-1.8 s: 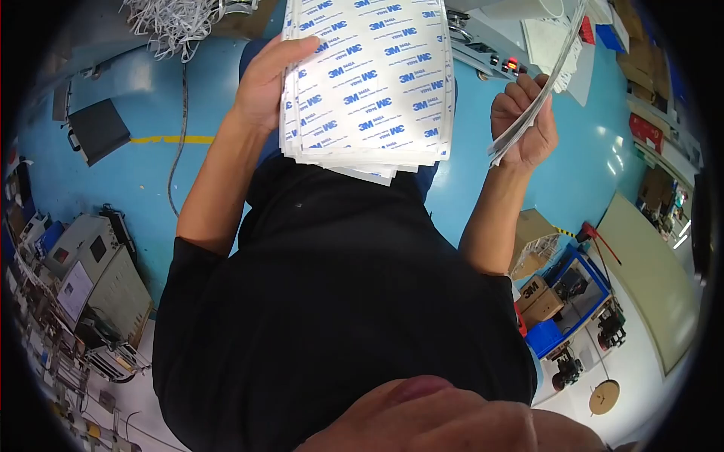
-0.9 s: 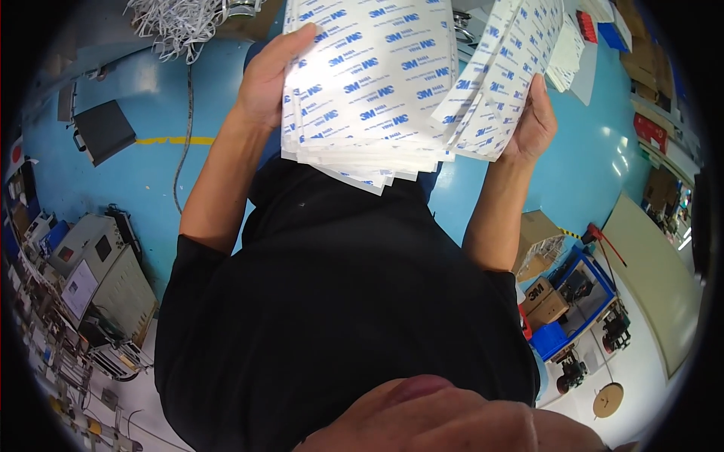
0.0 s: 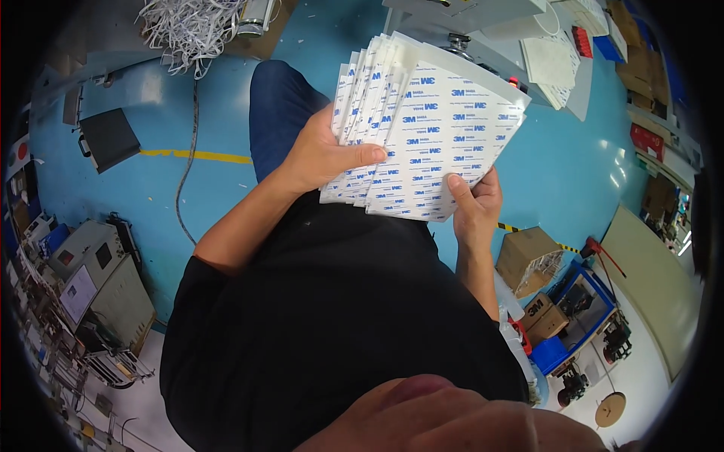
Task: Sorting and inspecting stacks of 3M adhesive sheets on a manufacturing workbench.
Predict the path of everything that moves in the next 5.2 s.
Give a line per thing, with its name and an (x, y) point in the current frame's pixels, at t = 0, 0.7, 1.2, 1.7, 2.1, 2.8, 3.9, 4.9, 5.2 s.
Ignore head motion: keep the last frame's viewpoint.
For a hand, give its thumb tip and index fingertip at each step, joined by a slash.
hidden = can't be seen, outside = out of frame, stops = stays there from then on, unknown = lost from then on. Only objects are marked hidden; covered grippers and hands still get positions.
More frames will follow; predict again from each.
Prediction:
stack of white 3M adhesive sheets: (362, 116) (354, 111) (376, 116) (363, 118) (386, 92) (366, 128) (368, 118) (383, 106) (457, 127)
fanned stack of white 3M adhesive sheets: (441, 133) (432, 133) (491, 138) (447, 123) (463, 129) (449, 116) (448, 117) (478, 165) (492, 184)
left hand: (386, 152)/(385, 105) (355, 89)/(366, 84) (361, 63)/(338, 13) (402, 77)/(408, 73) (342, 50)/(353, 45) (402, 80)/(409, 85) (401, 80)/(403, 90) (366, 76)/(375, 42) (461, 105)/(463, 88)
right hand: (454, 176)/(465, 153) (456, 160)/(451, 129) (499, 163)/(487, 133) (480, 147)/(469, 115) (486, 148)/(473, 119) (475, 138)/(467, 110) (474, 137)/(465, 110) (498, 173)/(489, 147) (502, 195)/(500, 171)

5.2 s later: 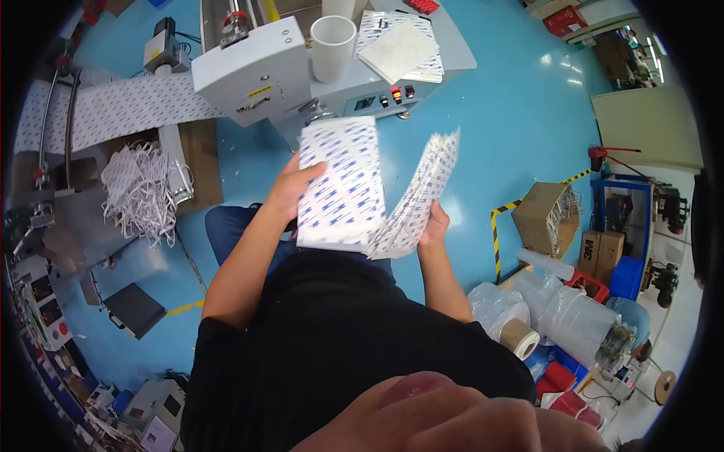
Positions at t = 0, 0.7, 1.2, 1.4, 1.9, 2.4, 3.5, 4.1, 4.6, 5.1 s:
stack of white 3M adhesive sheets: (340, 183) (411, 39) (413, 35) (407, 29) (376, 34) outside hidden hidden hidden hidden
fanned stack of white 3M adhesive sheets: (421, 198) (424, 199) (425, 189) (426, 184) (438, 171) (427, 176) (410, 151) (354, 174) (340, 175) (328, 186)
left hand: (325, 167)/(326, 148) (404, 24)/(391, 18) (401, 14)/(399, 12) (394, 7)/(396, 3) (367, 18)/(349, 7) outside (400, 160)/(390, 155) (307, 189)/(313, 183) (292, 194)/(305, 186) (251, 176)/(257, 175)
right hand: (435, 200)/(421, 181) (440, 206)/(432, 194) (438, 197)/(433, 185) (441, 192)/(435, 180) (452, 178)/(445, 164) (444, 186)/(436, 172) (436, 164)/(422, 145) (397, 190)/(384, 162) (393, 189)/(382, 161) (376, 199)/(367, 167)

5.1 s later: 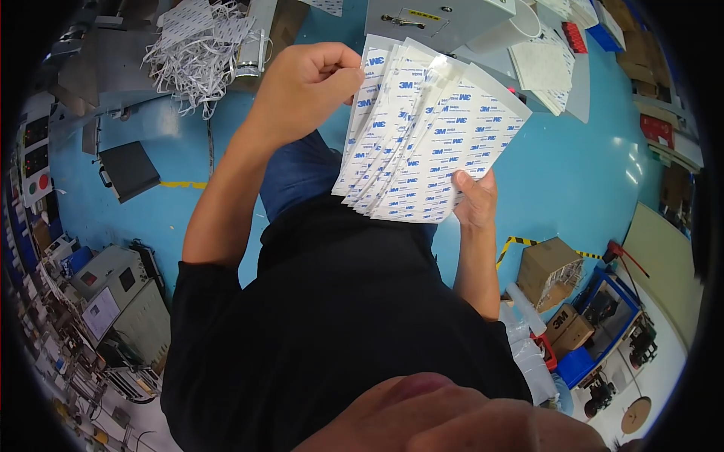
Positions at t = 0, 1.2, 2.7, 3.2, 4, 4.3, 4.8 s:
fanned stack of white 3M adhesive sheets: (428, 133) (442, 130) (509, 162) (488, 146) (457, 145) (497, 153) (524, 178)
stack of white 3M adhesive sheets: hidden hidden (374, 101) (386, 107) (371, 101) (374, 111) (369, 119)
left hand: (360, 75)/(365, 77) (387, 104)/(395, 97) (321, 121)/(331, 81) (328, 139)/(329, 66) (359, 109)/(366, 109) (329, 91)/(341, 89) (301, 62)/(326, 67)
right hand: (459, 172)/(461, 137) (478, 154)/(478, 122) (527, 165)/(522, 143) (508, 167)/(507, 132) (463, 165)/(466, 137) (505, 172)/(498, 141) (523, 184)/(526, 165)

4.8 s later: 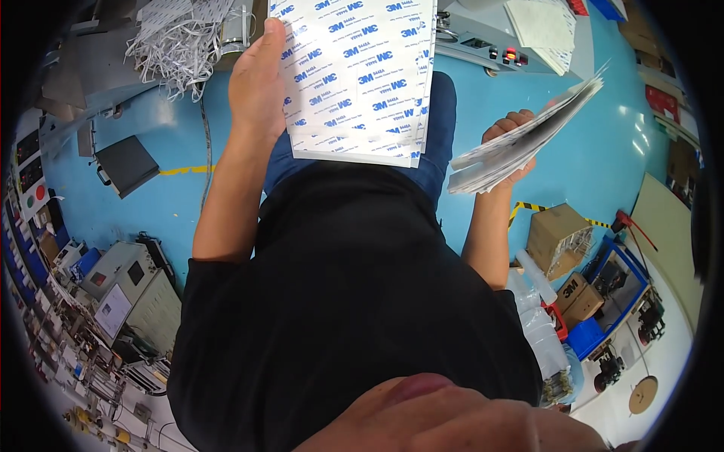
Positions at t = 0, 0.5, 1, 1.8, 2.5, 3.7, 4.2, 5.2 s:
fanned stack of white 3M adhesive sheets: (529, 136) (474, 86) (470, 78) (498, 101) (515, 118) (454, 81) (459, 87) (523, 126)
stack of white 3M adhesive sheets: (355, 77) (354, 67) (358, 63) (363, 82) (380, 69) (365, 73) (362, 60) (354, 75)
left hand: (276, 25)/(304, 29) (332, 49)/(330, 15) (344, 49)/(353, 52) (284, 32)/(318, 33) (323, 87)/(331, 63) (379, 92)/(387, 84) (369, 77)/(371, 74) (298, 30)/(308, 18)
right hand: (529, 142)/(530, 122) (511, 112)/(505, 79) (503, 98)/(498, 72) unknown

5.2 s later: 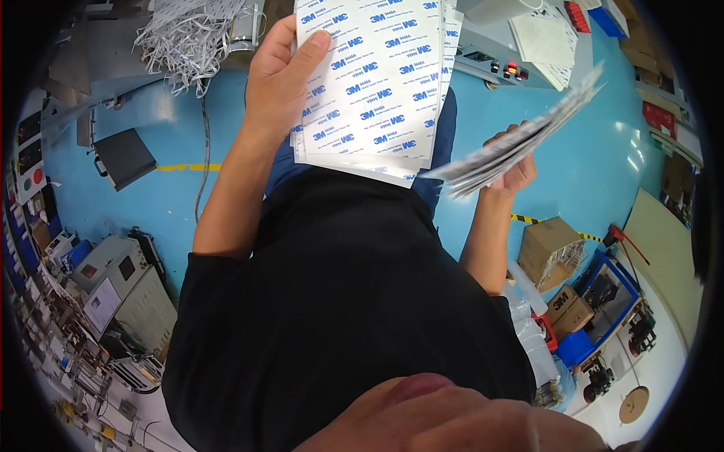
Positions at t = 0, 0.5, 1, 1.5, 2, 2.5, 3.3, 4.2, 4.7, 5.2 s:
fanned stack of white 3M adhesive sheets: (523, 141) (455, 91) (525, 124) (526, 141) (501, 126) (470, 108) (544, 168) (550, 165) (573, 188) (569, 189)
stack of white 3M adhesive sheets: (371, 85) (362, 93) (381, 79) (384, 77) (397, 73) (383, 69) (382, 82) (381, 88) (375, 87) (372, 90)
left hand: (322, 37)/(331, 26) (368, 72)/(380, 75) (337, 50)/(347, 47) (344, 54)/(344, 50) (374, 70)/(363, 67) (390, 90)/(375, 98) (327, 36)/(321, 62) (316, 27)/(324, 43) (295, 26)/(322, 28) (285, 26)/(316, 24)
right hand: (528, 147)/(528, 121) (479, 121)/(483, 88) (534, 139)/(530, 112) (531, 141)/(531, 124) (516, 138)/(513, 107) (494, 135)/(493, 99) (560, 151)/(551, 146) (566, 154)/(558, 146) (578, 161)/(577, 158) (577, 167)/(575, 161)

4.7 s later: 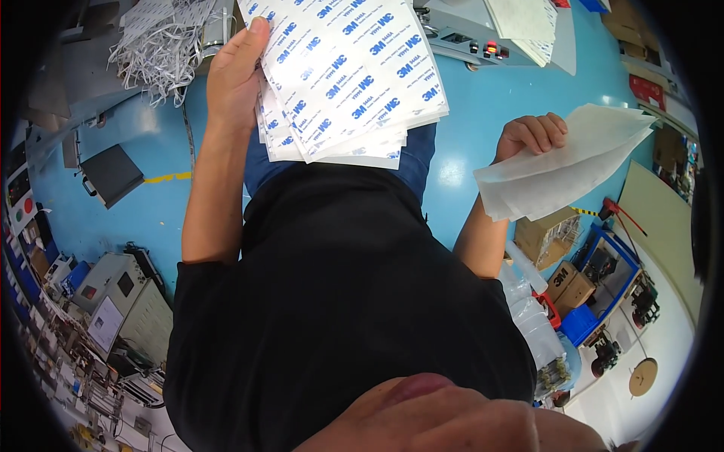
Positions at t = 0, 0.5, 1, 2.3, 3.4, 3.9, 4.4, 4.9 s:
fanned stack of white 3M adhesive sheets: (562, 164) (558, 165) (554, 168) (526, 130) (441, 80) (526, 118) (540, 135) (447, 77)
stack of white 3M adhesive sheets: (345, 77) (342, 80) (350, 83) (349, 76) (328, 80) (341, 78) (330, 77) (322, 75)
left hand: (256, 25)/(285, 23) (246, 26)/(278, 20) (250, 37)/(288, 24) (290, 48)/(285, 65) (322, 65)/(326, 71) (272, 35)/(290, 47) (246, 29)/(277, 32) (275, 38)/(289, 25)
right hand: (566, 136)/(565, 132) (565, 141)/(563, 135) (564, 143)/(562, 136) (532, 126)/(535, 105) (469, 95)/(466, 66) (536, 121)/(534, 103) (546, 137)/(546, 112) (484, 87)/(475, 56)

